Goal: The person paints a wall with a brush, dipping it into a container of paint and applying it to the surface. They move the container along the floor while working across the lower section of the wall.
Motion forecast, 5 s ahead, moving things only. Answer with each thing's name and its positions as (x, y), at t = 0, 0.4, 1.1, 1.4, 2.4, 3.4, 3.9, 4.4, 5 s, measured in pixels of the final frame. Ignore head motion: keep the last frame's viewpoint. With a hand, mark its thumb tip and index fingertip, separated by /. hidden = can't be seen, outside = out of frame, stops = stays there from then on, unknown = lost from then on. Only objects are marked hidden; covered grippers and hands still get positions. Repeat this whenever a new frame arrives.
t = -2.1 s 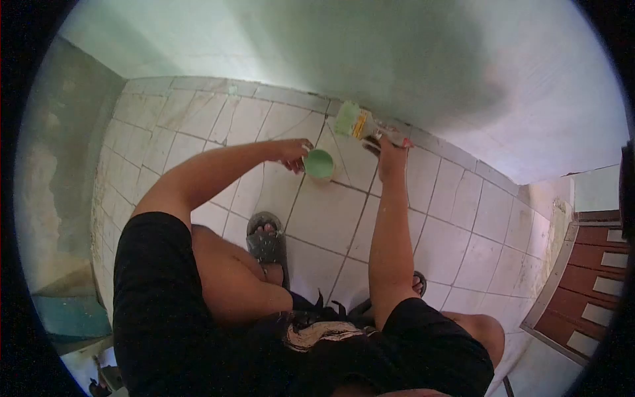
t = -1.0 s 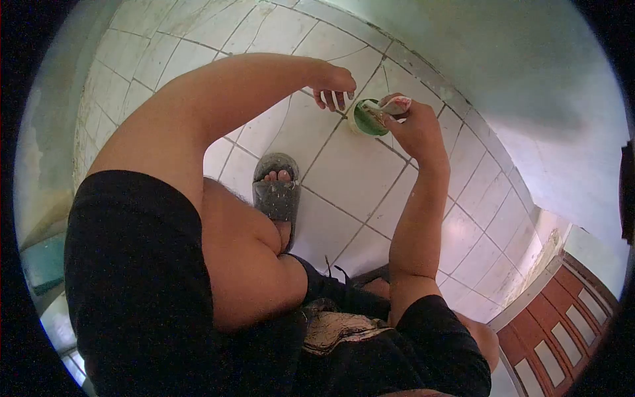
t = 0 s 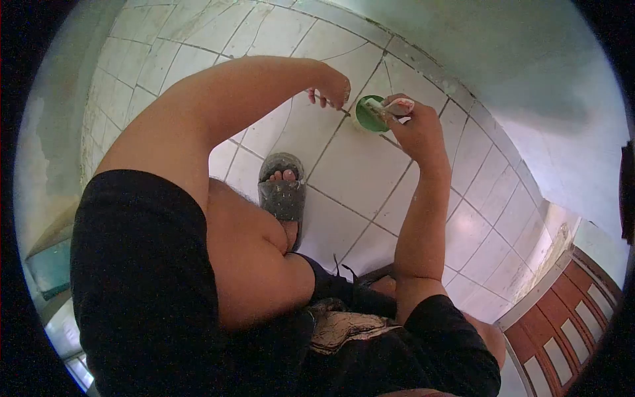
paintbrush with yellow band: (387, 110) (387, 114) (387, 115) (399, 115) (397, 125) (396, 120) (399, 119) (557, 148) hidden
left hand: (343, 110)/(343, 102) (348, 131)/(338, 103) (354, 134)/(343, 109) (324, 128)/(320, 102) (350, 84)/(333, 73) (346, 60)/(332, 51) (349, 66)/(333, 56) (352, 66)/(338, 54) (478, 9)/outside
right hand: (387, 116)/(389, 106) (386, 118)/(390, 111) (391, 116)/(393, 113) (408, 117)/(412, 113) (413, 127)/(413, 116) (409, 123)/(409, 118) (408, 125)/(409, 118) (558, 164)/(556, 163) unknown

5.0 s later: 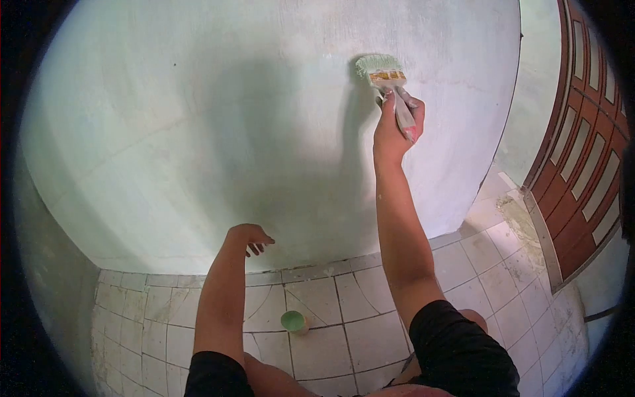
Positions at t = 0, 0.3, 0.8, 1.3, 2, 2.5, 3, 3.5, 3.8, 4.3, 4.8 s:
paintbrush with yellow band: (390, 88) (387, 92) (383, 76) (389, 85) (379, 151) (378, 200) (377, 206) (375, 224) (374, 239) (373, 214) (367, 244)
left hand: (274, 244)/(266, 248) (262, 269)/(255, 272) (243, 283)/(237, 286) (247, 281)/(240, 284) (253, 278)/(247, 282) (247, 282)/(241, 285) (257, 278)/(250, 280) (261, 276)/(254, 278) (259, 279)/(252, 281) (261, 277)/(254, 278) (265, 277)/(258, 278)
right hand: (392, 95)/(400, 97) (389, 100)/(395, 105) (386, 77)/(393, 86) (390, 90)/(398, 96) (381, 145)/(388, 148) (380, 205)/(385, 205) (383, 201)/(384, 202) (374, 229)/(378, 227) (375, 237)/(378, 239) (375, 217)/(379, 216) (371, 242)/(372, 242)

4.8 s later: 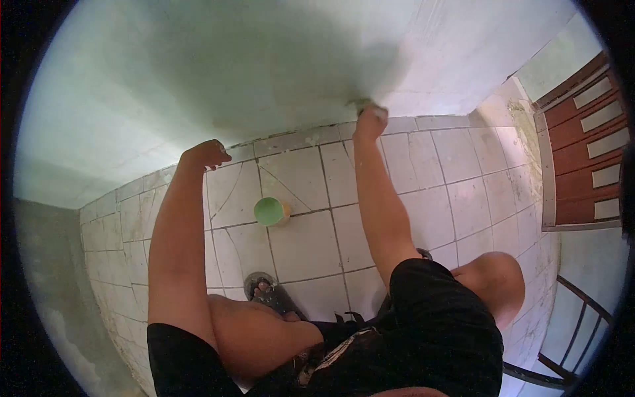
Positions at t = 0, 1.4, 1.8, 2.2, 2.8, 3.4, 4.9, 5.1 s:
paintbrush with yellow band: (367, 107) (366, 125) (387, 103) (368, 136) (360, 125) (366, 132) (376, 111) (364, 123)
left hand: (228, 158)/(221, 161) (256, 159)/(243, 160) (252, 162)/(244, 158) (254, 158)/(247, 152) (243, 160)/(233, 161) (251, 163)/(240, 157) (230, 167)/(221, 167) (233, 162)/(223, 166)
right hand: (372, 105)/(373, 106) (366, 122)/(370, 122) (390, 112)/(395, 110) (367, 139)/(372, 136) (363, 123)/(366, 122) (367, 135)/(371, 133) (377, 109)/(379, 109) (366, 116)/(369, 117)

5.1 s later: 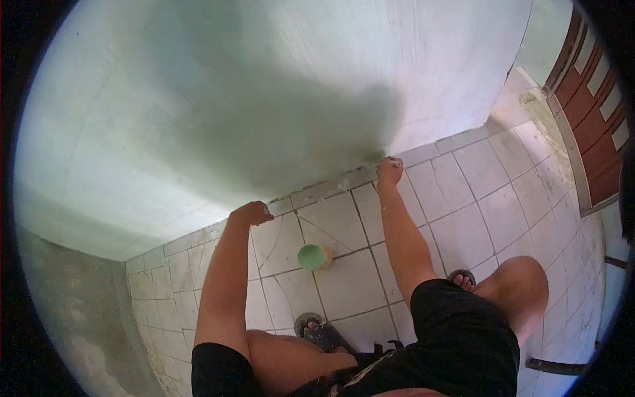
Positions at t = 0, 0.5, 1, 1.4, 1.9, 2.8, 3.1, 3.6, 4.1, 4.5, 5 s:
paintbrush with yellow band: (387, 161) (405, 53) (391, 149) outside (405, 113) outside (379, 21) (392, 100) (388, 138) (394, 105) (388, 174)
left hand: (272, 216)/(264, 220) (277, 212)/(269, 217) (270, 222)/(262, 223) (278, 214)/(270, 215) (272, 218)/(266, 221) (287, 202)/(277, 202) (271, 213)/(262, 217) (266, 219)/(255, 225) (276, 210)/(264, 213) (269, 210)/(259, 215) (273, 213)/(263, 217)
right hand: (387, 153)/(390, 154) (414, 67)/(424, 59) (392, 144)/(395, 146) outside (406, 106)/(413, 102) outside (383, 28)/(392, 38) (392, 95)/(396, 97) (386, 141)/(388, 141) (395, 98)/(394, 104) (388, 175)/(389, 174)

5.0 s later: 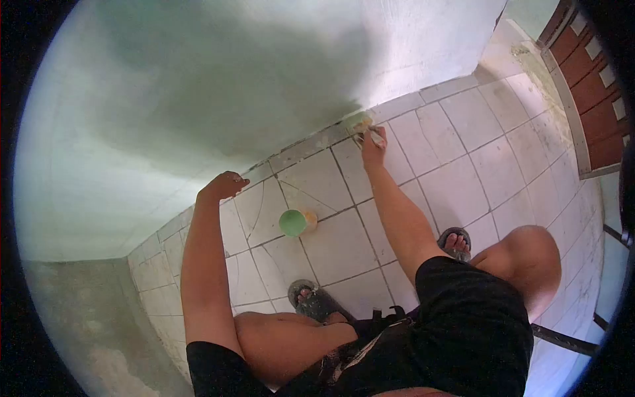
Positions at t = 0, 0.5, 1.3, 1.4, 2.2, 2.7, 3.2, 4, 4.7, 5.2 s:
paintbrush with yellow band: (367, 128) (368, 118) (360, 85) (347, 27) (338, 22) hidden (351, 3) (379, 106) (354, 53) outside
left hand: (248, 183)/(239, 188) (248, 186)/(239, 191) (246, 193)/(236, 197) (244, 193)/(233, 203) (239, 187)/(232, 197) (247, 183)/(240, 193) (242, 188)/(237, 198) (243, 196)/(233, 204) (237, 213)/(229, 222) (227, 211)/(219, 219)
right hand: (367, 128)/(368, 128) (366, 117)/(370, 117) (356, 78)/(361, 83) (348, 25)/(351, 28) (339, 11)/(344, 9) unknown

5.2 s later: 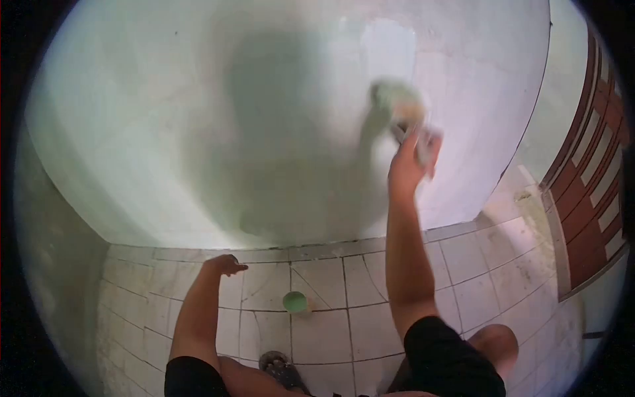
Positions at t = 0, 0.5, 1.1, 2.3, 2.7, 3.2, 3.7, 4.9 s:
paintbrush with yellow band: (411, 119) (382, 218) (391, 40) (374, 257) (390, 249) (443, 222) (500, 177) (523, 235)
small cup of green paint: (296, 303) (296, 303) (296, 303) (297, 304) (308, 300) (365, 281) (445, 286) (478, 303)
left hand: (248, 269)/(235, 272) (247, 261)/(234, 268) (263, 268)/(252, 266) (288, 299)/(291, 298) (298, 293)/(302, 294) (358, 274)/(360, 274) (435, 283)/(434, 288) (472, 294)/(474, 290)
right hand: (413, 131)/(418, 129) (384, 218)/(386, 221) (397, 41)/(410, 43) (375, 254)/(375, 256) (396, 248)/(395, 251) (452, 226)/(451, 226) (517, 186)/(512, 179) (530, 232)/(529, 233)

